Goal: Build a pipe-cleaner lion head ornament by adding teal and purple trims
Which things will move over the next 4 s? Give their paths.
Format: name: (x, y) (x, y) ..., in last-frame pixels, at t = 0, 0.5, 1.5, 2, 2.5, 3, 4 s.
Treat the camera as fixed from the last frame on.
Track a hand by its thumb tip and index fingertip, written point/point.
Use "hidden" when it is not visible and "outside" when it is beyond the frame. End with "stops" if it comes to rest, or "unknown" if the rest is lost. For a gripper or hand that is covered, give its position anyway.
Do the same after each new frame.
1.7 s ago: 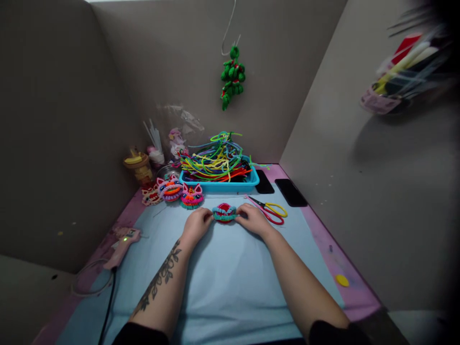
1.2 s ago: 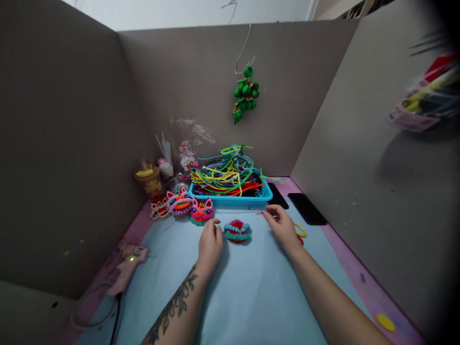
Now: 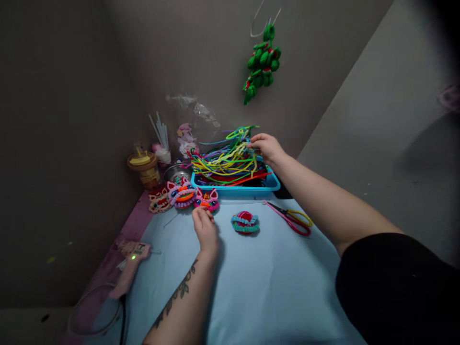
left hand: (200, 209)/(206, 211) (201, 208)/(205, 213) (207, 207)/(211, 212) (208, 207)/(210, 210) (210, 209)/(213, 211) (243, 227)/(247, 223) (243, 238)/(241, 205)
right hand: (250, 146)/(249, 142) (253, 166)/(247, 162) (245, 159)/(246, 154) (248, 161)/(243, 155) (218, 184)/(216, 185) (212, 176)/(213, 177) (240, 197)/(230, 196)

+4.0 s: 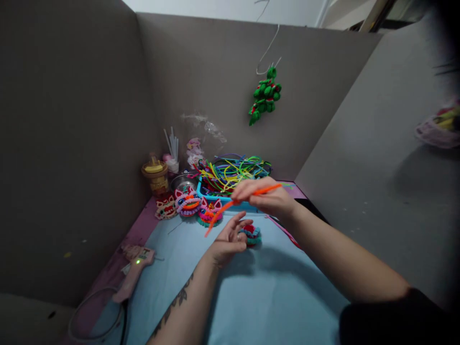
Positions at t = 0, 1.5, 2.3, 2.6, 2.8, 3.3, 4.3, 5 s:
orange pipe cleaner: (239, 199) (254, 242) (275, 195) (232, 196) (249, 190) stops
left hand: (248, 246)/(245, 215) (242, 228)/(233, 225) (233, 225)/(232, 223) (231, 228)/(231, 227) (230, 228)/(230, 227) (230, 229)/(229, 229) (224, 229)/(223, 229) (217, 223)/(218, 219)
right hand: (248, 203)/(238, 202) (272, 228)/(267, 231) (263, 199)/(252, 203) (241, 190)/(240, 190) (241, 194)/(241, 194) (244, 199)/(245, 193) (203, 193)/(204, 192) (174, 210)/(172, 209)

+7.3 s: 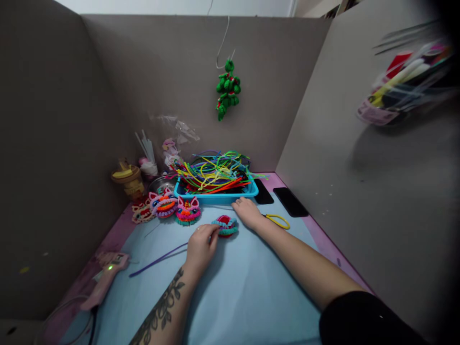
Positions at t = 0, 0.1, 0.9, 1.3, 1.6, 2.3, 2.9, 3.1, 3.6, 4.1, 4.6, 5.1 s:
purple pipe cleaner: (171, 252) (170, 255) (174, 268) (184, 263) (187, 260) (187, 259) (188, 247) (188, 247) (189, 248) (191, 259) (189, 255) (190, 243)
thin translucent white stick: (218, 206) (224, 203) (227, 229) (230, 234) (232, 236) (232, 233) (231, 239) (231, 238) (228, 246) (234, 236) (234, 237) (229, 243)
left hand: (217, 232)/(220, 229) (214, 229)/(217, 226) (216, 229)/(217, 227) (227, 235)/(231, 231) (231, 239)/(235, 241) (230, 240)/(234, 238) (228, 239)/(227, 239) (227, 238)/(227, 238) (229, 240)/(229, 244) (231, 240)/(233, 240) (228, 241)/(230, 240) (227, 238)/(230, 240)
right hand: (239, 209)/(235, 209) (244, 211)/(238, 209) (238, 233)/(234, 230) (238, 237)/(236, 238) (237, 238)/(234, 234) (239, 237)/(231, 232) (234, 237)/(229, 237) (234, 238)/(229, 241) (239, 239)/(233, 241) (241, 233)/(235, 231) (238, 235)/(231, 233) (242, 238)/(231, 240)

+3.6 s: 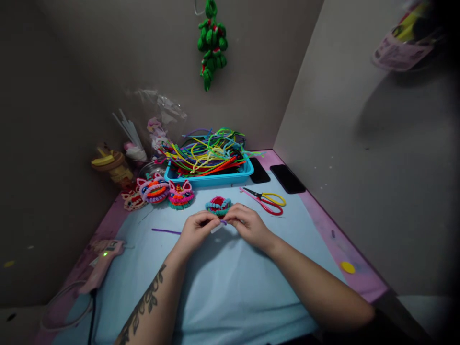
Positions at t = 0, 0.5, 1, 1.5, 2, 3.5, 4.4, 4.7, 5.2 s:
purple pipe cleaner: (177, 232) (179, 242) (178, 238) (180, 227) (185, 226) (224, 221) (224, 212) (222, 213) (222, 219)
thin translucent white stick: (218, 227) (225, 217) (225, 218) (220, 224) (226, 215) (220, 227) (229, 215) (228, 215) (224, 219)
right hand: (229, 219)/(224, 222) (231, 213)/(225, 212) (229, 216)/(222, 214) (233, 218)/(222, 221) (233, 213)/(227, 212) (234, 217)/(225, 220) (233, 212)/(226, 211) (232, 215)/(225, 214) (235, 216)/(224, 218)

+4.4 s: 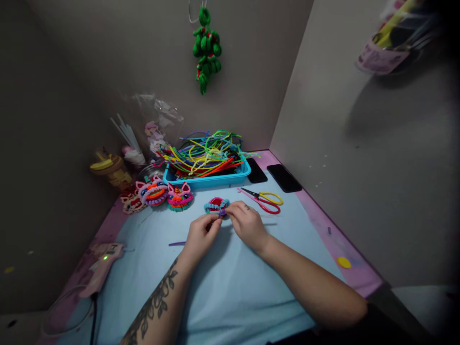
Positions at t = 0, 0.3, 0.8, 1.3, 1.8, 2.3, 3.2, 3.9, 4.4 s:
purple pipe cleaner: (222, 213) (221, 213) (220, 219) (223, 218) (223, 213) (220, 212) (210, 214) (209, 213) (213, 215)
thin translucent white stick: (227, 216) (227, 215) (223, 219) (218, 221) (227, 214) (227, 214) (221, 213) stops
left hand: (220, 221)/(221, 223) (218, 222)/(220, 223) (214, 218)/(215, 219) (215, 218)/(216, 221) (221, 222)/(222, 220) (217, 220)/(219, 221) (211, 215)/(211, 212) (212, 213)/(200, 205) (211, 216)/(209, 214)

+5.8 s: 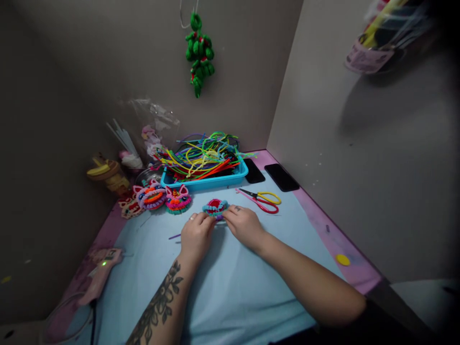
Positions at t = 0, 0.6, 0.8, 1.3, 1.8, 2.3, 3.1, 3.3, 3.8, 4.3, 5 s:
purple pipe cleaner: (218, 217) (221, 223) (222, 224) (220, 216) (219, 213) (219, 215) (221, 223) (221, 225) (220, 213) (219, 213) (219, 220)
thin translucent white stick: (222, 218) (217, 227) (211, 239) (210, 217) (212, 214) (219, 215) (214, 230) (208, 239) (211, 213) (214, 213) (219, 221)

